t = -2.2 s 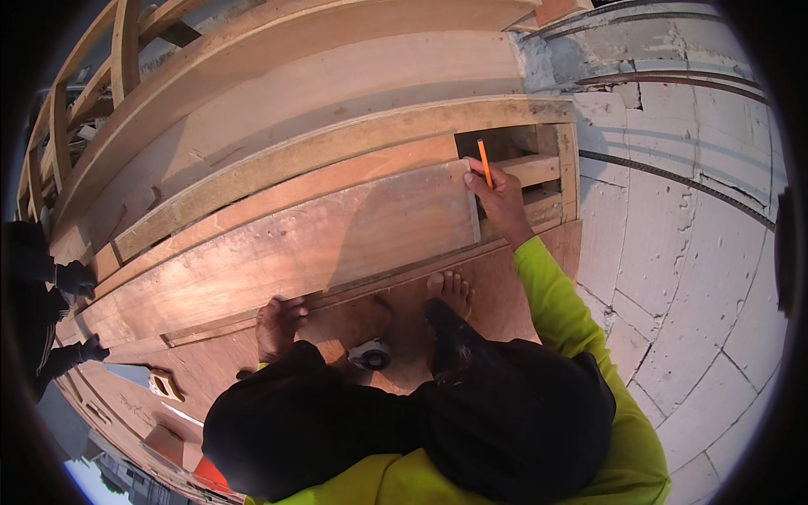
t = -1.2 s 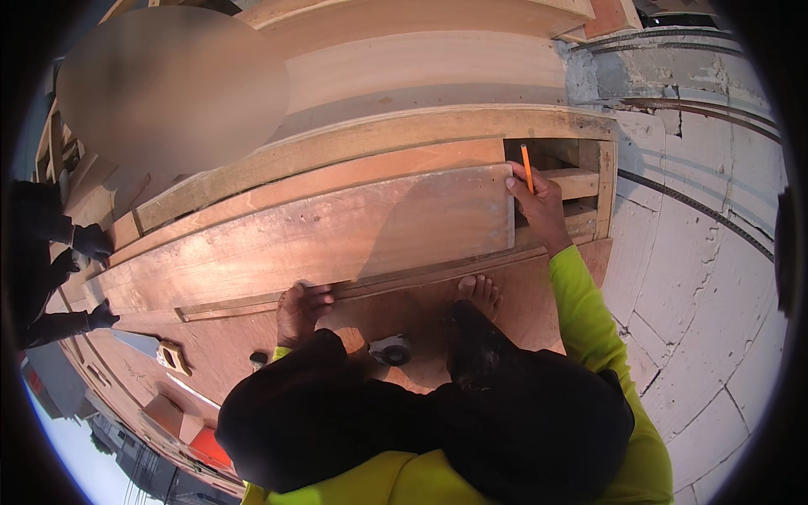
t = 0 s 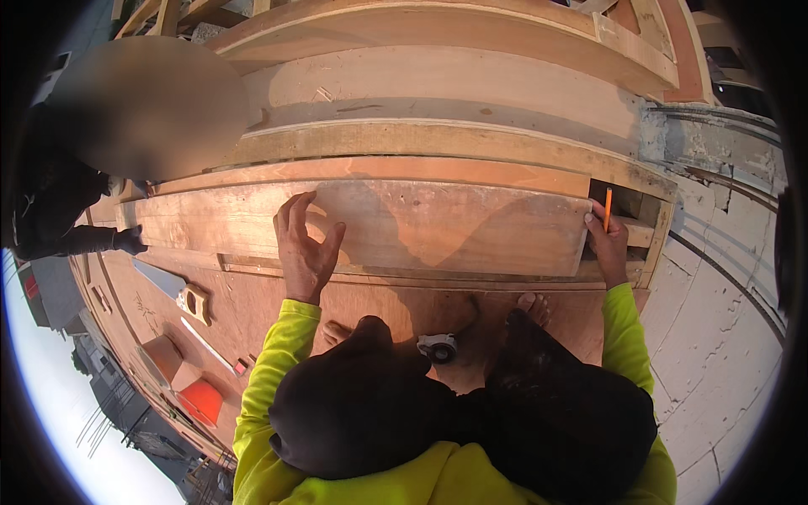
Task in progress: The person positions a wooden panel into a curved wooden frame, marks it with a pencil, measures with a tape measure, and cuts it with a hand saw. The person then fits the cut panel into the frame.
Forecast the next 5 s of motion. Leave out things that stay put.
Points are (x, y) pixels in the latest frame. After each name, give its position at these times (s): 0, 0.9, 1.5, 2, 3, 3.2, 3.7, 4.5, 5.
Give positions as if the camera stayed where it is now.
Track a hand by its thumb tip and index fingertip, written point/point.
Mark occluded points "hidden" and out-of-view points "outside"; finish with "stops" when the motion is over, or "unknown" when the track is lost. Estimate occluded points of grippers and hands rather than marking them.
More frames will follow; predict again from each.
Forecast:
orange pencil: (607, 210) (614, 200) (573, 183) (435, 170) (220, 171) (181, 177) (154, 175) (532, 172) (583, 263)
pale tapered plywood board: (347, 225) (367, 209) stops
left hand: (342, 225)/(317, 199) (354, 232)/(324, 185) (358, 230)/(327, 186) (357, 231)/(324, 184) (293, 219)/(240, 192) (296, 222)/(246, 190) (303, 218)/(260, 189) (273, 221)/(226, 194) (405, 250)/(401, 192)
right hand: (588, 218)/(588, 206) (579, 193)/(581, 194) (540, 191)/(541, 190) (432, 187)/(432, 183) (218, 181)/(221, 178) (185, 185)/(186, 184) (156, 171)/(152, 166) (522, 196)/(528, 193) (566, 248)/(566, 243)

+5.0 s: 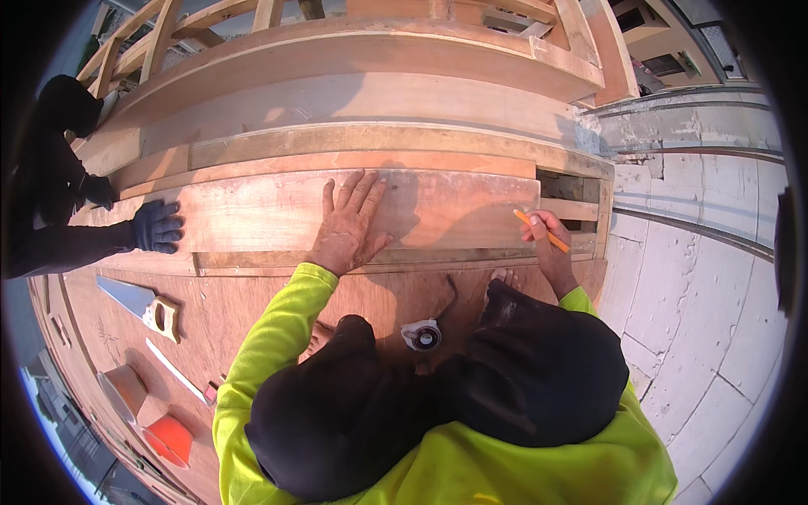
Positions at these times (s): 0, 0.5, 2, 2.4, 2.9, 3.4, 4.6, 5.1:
orange pencil: (542, 231) (275, 281) (248, 447) stops
orange-toned plywood panel: (335, 160) (335, 160) (300, 172) (306, 140) (319, 126) (286, 129) (312, 150) (312, 150)
hand saw with wooden handle: (143, 307) (143, 307) (143, 307) (143, 307) (143, 300) (152, 298) (344, 92) (354, 115)
left hand: (383, 238)/(380, 181) (265, 315)/(265, 313) (284, 265)/(281, 255) (261, 209)/(269, 202) (173, 311)/(167, 325) (183, 319)/(190, 317) (424, 229)/(420, 244) (397, 209)/(394, 208)
right hand: (524, 221)/(523, 218) (526, 202)/(535, 189) (428, 176)/(435, 149) (417, 128)/(433, 126) (404, 107)/(414, 85) (400, 110)/(400, 79) (445, 179)/(436, 153) (489, 165)/(482, 149)

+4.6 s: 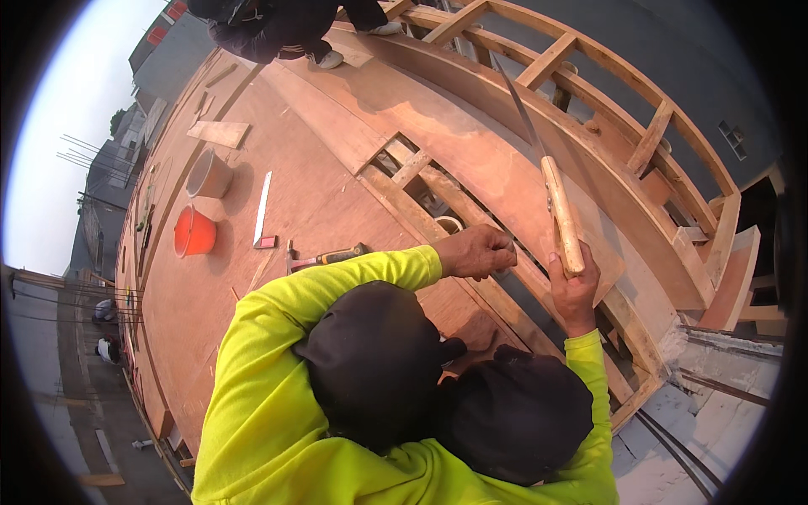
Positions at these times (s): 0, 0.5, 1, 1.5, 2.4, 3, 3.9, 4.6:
orange-toned plywood panel: (499, 183) (499, 183) (469, 155) (434, 127) (422, 123) (406, 118) (400, 119) (410, 119)
hand saw with wooden handle: (540, 151) (534, 160) (499, 104) (421, 71) (405, 54) (378, 46) stops
left hand: (519, 259)/(508, 270) (513, 247)/(510, 250) (402, 125)/(390, 113) (411, 120)/(391, 103) (375, 89)/(362, 84) (372, 83)/(366, 81) (373, 79)/(350, 83) (374, 80)/(350, 84)
right hand: (553, 252)/(560, 232) (584, 261)/(587, 247) (585, 198)/(587, 181) (487, 122)/(490, 108) (451, 91)/(453, 84) (414, 76)/(419, 69) (413, 83)/(414, 72) (410, 73)/(412, 65)

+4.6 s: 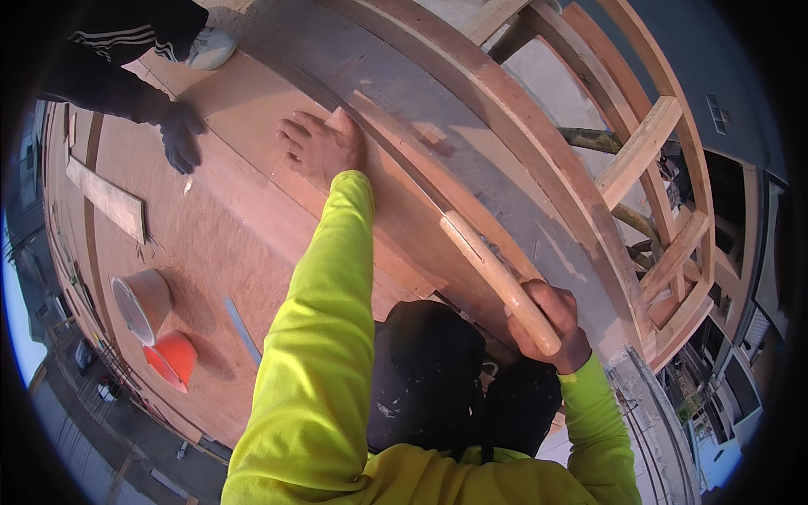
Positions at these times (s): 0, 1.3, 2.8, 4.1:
hand saw with wooden handle: (436, 205) (421, 191) (361, 109) (366, 115)
left hand: (346, 109)/(294, 114) (337, 125)/(291, 119) (333, 127)/(291, 126) (340, 120)/(293, 122)
right hand: (508, 306)/(518, 298) (491, 306)/(492, 285) (438, 250)/(448, 227) (444, 250)/(453, 228)

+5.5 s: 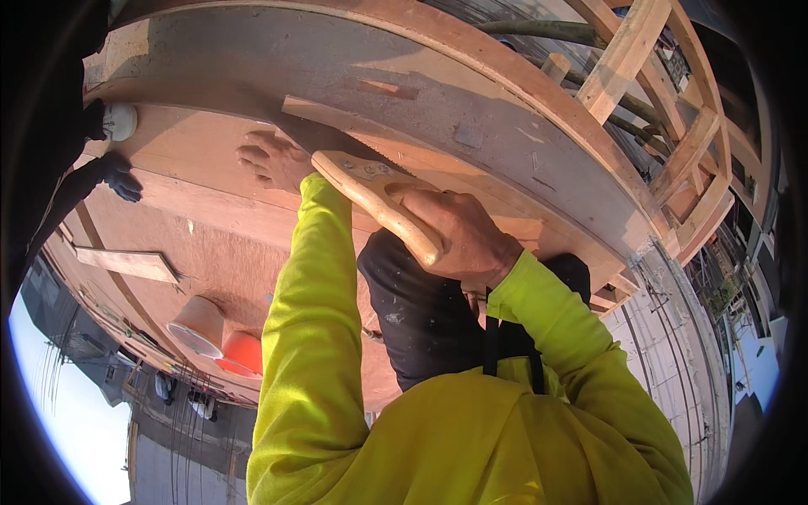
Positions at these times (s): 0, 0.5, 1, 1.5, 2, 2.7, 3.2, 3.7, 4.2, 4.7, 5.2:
orange-toned plywood panel: (436, 174) (436, 174) (436, 174) (436, 174) (436, 174) (436, 174) (436, 174) (436, 174) (436, 174) (400, 183) (341, 189)
hand saw with wooden handle: (335, 149) (385, 183) (456, 231) (484, 253) (458, 231) (437, 218) (495, 264) (494, 266) (464, 231) (428, 158) (304, 83)
left hand: (288, 123)/(250, 139) (284, 122)/(249, 136) (284, 125)/(250, 137) (282, 124)/(249, 134) (280, 120)/(247, 132) (281, 118)/(243, 128) (280, 124)/(243, 131) (280, 120)/(245, 128) (279, 120)/(245, 125) (290, 113)/(251, 122) (272, 136)/(230, 143)
right hand: (427, 259)/(430, 236) (481, 285)/(474, 260) (511, 321)/(512, 305) (534, 327)/(536, 313) (526, 317)/(529, 305) (520, 321)/(524, 307) (539, 328)/(546, 316) (550, 345)/(560, 330) (531, 313)/(540, 298) (498, 254)/(498, 240) (390, 192)/(387, 177)

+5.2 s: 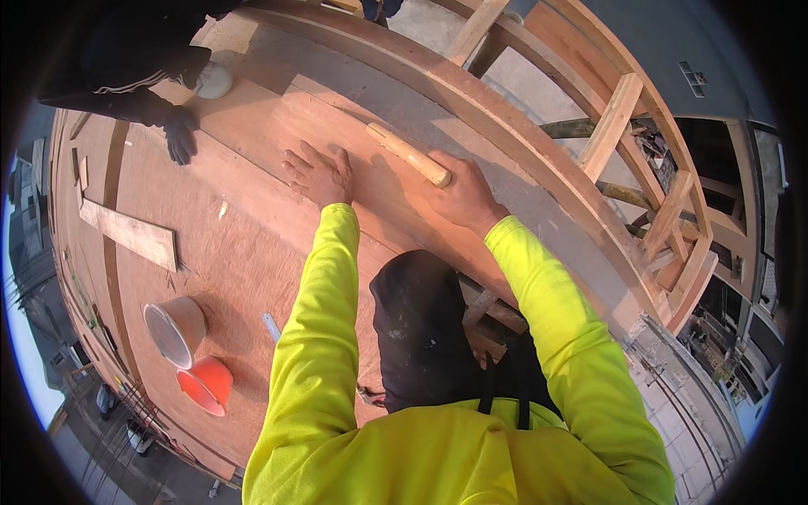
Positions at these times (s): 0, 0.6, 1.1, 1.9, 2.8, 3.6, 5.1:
orange-toned plywood panel: (398, 189) (428, 115) (428, 115) (428, 115) (410, 214) (412, 200) (412, 200)
hand saw with wooden handle: (369, 126) (402, 191) (427, 213) (365, 180) (367, 167) (445, 231) (406, 197)
left hand: (338, 151)/(300, 144) (337, 130)/(306, 124) (336, 129)/(307, 128) (336, 126)/(308, 119) (339, 134)/(305, 127) (353, 146)/(318, 143) (353, 134)/(318, 129)
right hand: (441, 191)/(442, 179) (475, 237)/(474, 212) (502, 248)/(503, 232) (447, 234)/(446, 199) (509, 238)/(525, 235) (520, 277)/(514, 249) (509, 261)/(506, 239)

